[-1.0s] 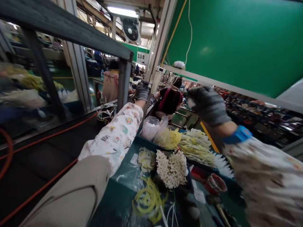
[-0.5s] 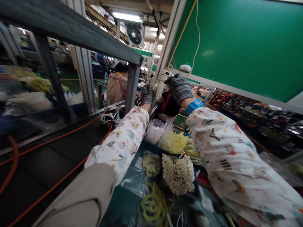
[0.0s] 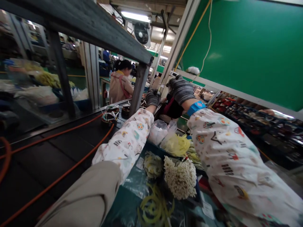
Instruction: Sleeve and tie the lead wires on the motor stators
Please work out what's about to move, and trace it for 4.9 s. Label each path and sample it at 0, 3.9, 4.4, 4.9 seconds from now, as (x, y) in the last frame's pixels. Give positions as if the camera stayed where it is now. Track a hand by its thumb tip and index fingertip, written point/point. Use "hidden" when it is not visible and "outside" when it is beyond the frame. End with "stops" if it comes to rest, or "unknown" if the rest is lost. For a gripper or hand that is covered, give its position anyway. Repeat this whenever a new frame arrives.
black scissors: hidden (159, 111) (160, 105) (161, 105)
right hand: (170, 87)/(170, 84) (167, 103)/(157, 114) (164, 97)/(156, 108) (163, 101)/(160, 110)

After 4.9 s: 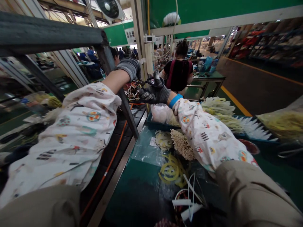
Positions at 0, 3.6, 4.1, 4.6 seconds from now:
black scissors: (148, 83) hidden hidden outside
long yellow sleeving tube: (141, 79) hidden (146, 93) (146, 93)
short yellow sleeve piece: hidden hidden (159, 116) (188, 154)

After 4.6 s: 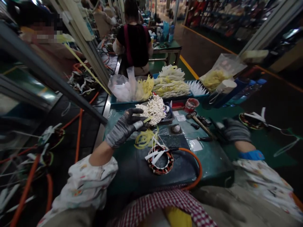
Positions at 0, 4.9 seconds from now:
short yellow sleeve piece: (147, 120) (170, 137)

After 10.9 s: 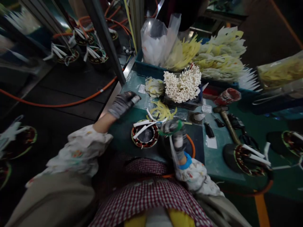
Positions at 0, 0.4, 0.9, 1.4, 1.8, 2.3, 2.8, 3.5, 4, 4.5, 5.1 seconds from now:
motor stator with orange cable: (145, 134) (144, 133) (145, 133) (148, 137) (149, 140) (140, 136) (142, 138) (143, 141) (141, 141) (151, 143) (150, 143)
curved yellow insulation strip: hidden hidden hidden (175, 123) (179, 129) hidden hidden hidden hidden hidden hidden
left hand: (138, 98)/(139, 99) (153, 108)/(151, 105) (153, 107)/(151, 106) (159, 127)/(165, 123) (158, 133)/(165, 131) unknown
right hand: (156, 136)/(151, 128) (158, 138)/(159, 136) (157, 137)/(157, 136) (166, 135)/(168, 124) (178, 130)/(175, 126) (142, 145)/(136, 138) (141, 151)/(135, 148) (138, 152)/(132, 150) (140, 157)/(133, 156) (150, 148)/(160, 127) (148, 153)/(156, 128)

